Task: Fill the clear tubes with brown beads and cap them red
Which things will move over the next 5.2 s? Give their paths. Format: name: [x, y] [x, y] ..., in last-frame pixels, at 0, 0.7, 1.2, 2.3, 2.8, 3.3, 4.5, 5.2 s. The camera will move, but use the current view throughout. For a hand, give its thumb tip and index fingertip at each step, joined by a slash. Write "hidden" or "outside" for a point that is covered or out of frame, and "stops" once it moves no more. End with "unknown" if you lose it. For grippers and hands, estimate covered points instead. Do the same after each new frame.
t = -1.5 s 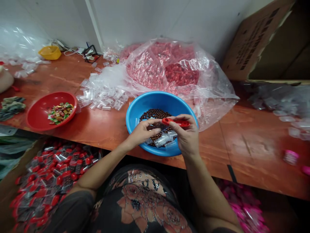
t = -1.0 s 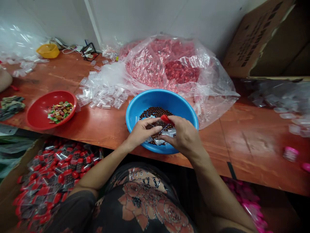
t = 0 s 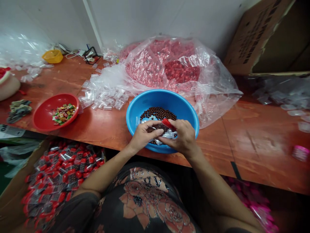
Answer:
clear plastic tube: [162, 127] [155, 134] [157, 135] hidden [110, 123] stops
red flip cap: [167, 123] [161, 126] [159, 126] hidden [116, 120] stops
clear plastic tube: hidden hidden hidden [145, 124] [154, 121] [149, 121] [177, 118] [161, 123]
red flip cap: hidden hidden hidden hidden hidden hidden [217, 125] [165, 115]
left hand: [164, 130]/[164, 123] [155, 117]/[163, 116] [158, 116]/[164, 129] [135, 112]/[138, 112] [150, 131]/[154, 128] [151, 120]/[151, 120] [174, 123]/[175, 118] [163, 129]/[166, 122]
right hand: [159, 135]/[167, 122] [159, 136]/[163, 122] [152, 141]/[157, 121] unknown

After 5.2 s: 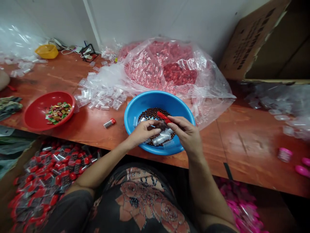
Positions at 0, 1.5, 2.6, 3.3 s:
clear plastic tube: [159, 125] [157, 134] [153, 140] [136, 127]
red flip cap: [164, 117] [159, 125] [155, 131] [141, 126]
left hand: [162, 131]/[164, 124] [162, 137]/[162, 130] [156, 125]/[162, 124] [139, 119]/[137, 114]
right hand: [169, 124]/[168, 116] [165, 134]/[166, 124] [152, 144]/[156, 125] [155, 139]/[160, 120]

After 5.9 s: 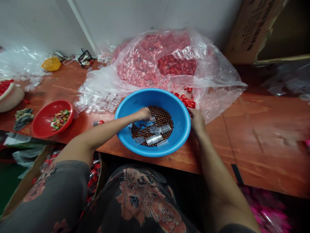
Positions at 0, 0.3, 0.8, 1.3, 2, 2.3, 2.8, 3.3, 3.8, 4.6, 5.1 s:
clear plastic tube: [151, 121] [161, 118] [164, 116] [160, 118] [150, 127] [152, 127] [151, 129] [151, 136] [147, 140] [145, 133] [125, 118]
red flip cap: hidden hidden [194, 111] [192, 109] [151, 121] [161, 116] [151, 121] [152, 125] [146, 129] [147, 119] [126, 105]
left hand: [153, 121]/[151, 120] [162, 120]/[162, 117] [163, 119]/[163, 114] [159, 125]/[164, 116] [153, 133]/[157, 127] [151, 134]/[156, 125] [152, 134]/[157, 127] [152, 133]/[159, 131] [134, 117]/[157, 129] [144, 116]/[157, 121] [118, 105]/[133, 101]

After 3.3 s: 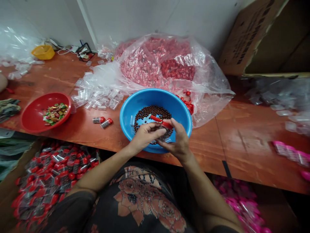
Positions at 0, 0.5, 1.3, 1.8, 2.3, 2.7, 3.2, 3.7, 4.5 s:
clear plastic tube: [162, 133] [157, 136] [156, 128] [138, 114] [138, 115] [143, 117] [148, 120] [156, 128] [107, 119]
red flip cap: [162, 122] [155, 125] [158, 116] [139, 102] [139, 103] [144, 107] [150, 111] [157, 119] [111, 117]
left hand: [166, 129]/[169, 128] [144, 114]/[167, 126] [157, 112]/[167, 119] [133, 100]/[146, 98] [131, 101]/[145, 101] [137, 98]/[148, 109] [148, 103]/[153, 111] [153, 112]/[160, 115] [114, 108]/[115, 109]
right hand: [156, 138]/[171, 121] [155, 139]/[167, 121] [152, 136]/[178, 107] [163, 121]/[160, 122] [157, 124]/[158, 121] [160, 121]/[161, 124] [159, 114]/[161, 95] [149, 133]/[155, 116] [195, 111]/[194, 107]

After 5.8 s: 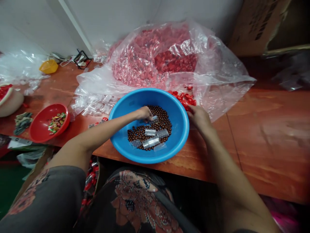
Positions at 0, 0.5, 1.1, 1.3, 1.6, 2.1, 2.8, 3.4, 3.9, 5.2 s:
clear plastic tube: [153, 118] [163, 118] [160, 115] [157, 114] [153, 116] [152, 122] [151, 128] [152, 133] [148, 139] hidden
red flip cap: hidden [188, 108] [207, 106] [183, 106] [167, 108] [149, 116] [148, 122] [148, 124] [145, 130] hidden
left hand: [154, 122]/[153, 120] [166, 121]/[163, 119] [153, 123]/[154, 117] [148, 126]/[152, 116] [138, 128]/[145, 120] [140, 134]/[146, 126] [141, 136]/[145, 130] [133, 132]/[141, 130] [133, 126]/[143, 132] [121, 113]/[123, 114]
right hand: [187, 111]/[184, 110] [186, 111]/[186, 104] [208, 107]/[202, 111] [183, 111]/[181, 106] [160, 115]/[159, 104] [144, 128]/[144, 114] [146, 133]/[140, 126] [136, 143]/[137, 125] [132, 149]/[132, 133] [187, 105]/[186, 101]

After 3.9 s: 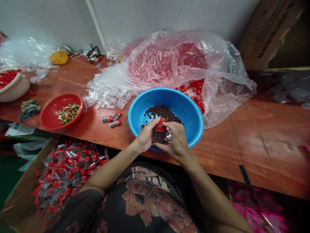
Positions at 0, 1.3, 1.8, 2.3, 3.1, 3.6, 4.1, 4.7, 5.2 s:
clear plastic tube: [159, 135] hidden [116, 118] stops
red flip cap: [161, 125] hidden [121, 117] stops
clear plastic tube: hidden [166, 127] [161, 124] [148, 117] [175, 117] [178, 114] [165, 123] [159, 125] [162, 127]
red flip cap: hidden hidden hidden hidden [208, 118] [206, 107] [174, 113] [159, 120] [162, 121]
left hand: [160, 116]/[167, 123] [142, 106]/[143, 107] [159, 128]/[168, 125] [149, 119]/[148, 115] [173, 120]/[172, 117] [176, 119]/[178, 113] [165, 129]/[168, 120] [164, 130]/[167, 124] [166, 132]/[169, 125]
right hand: [155, 139]/[162, 122] [198, 107]/[196, 103] [196, 107]/[197, 104] unknown

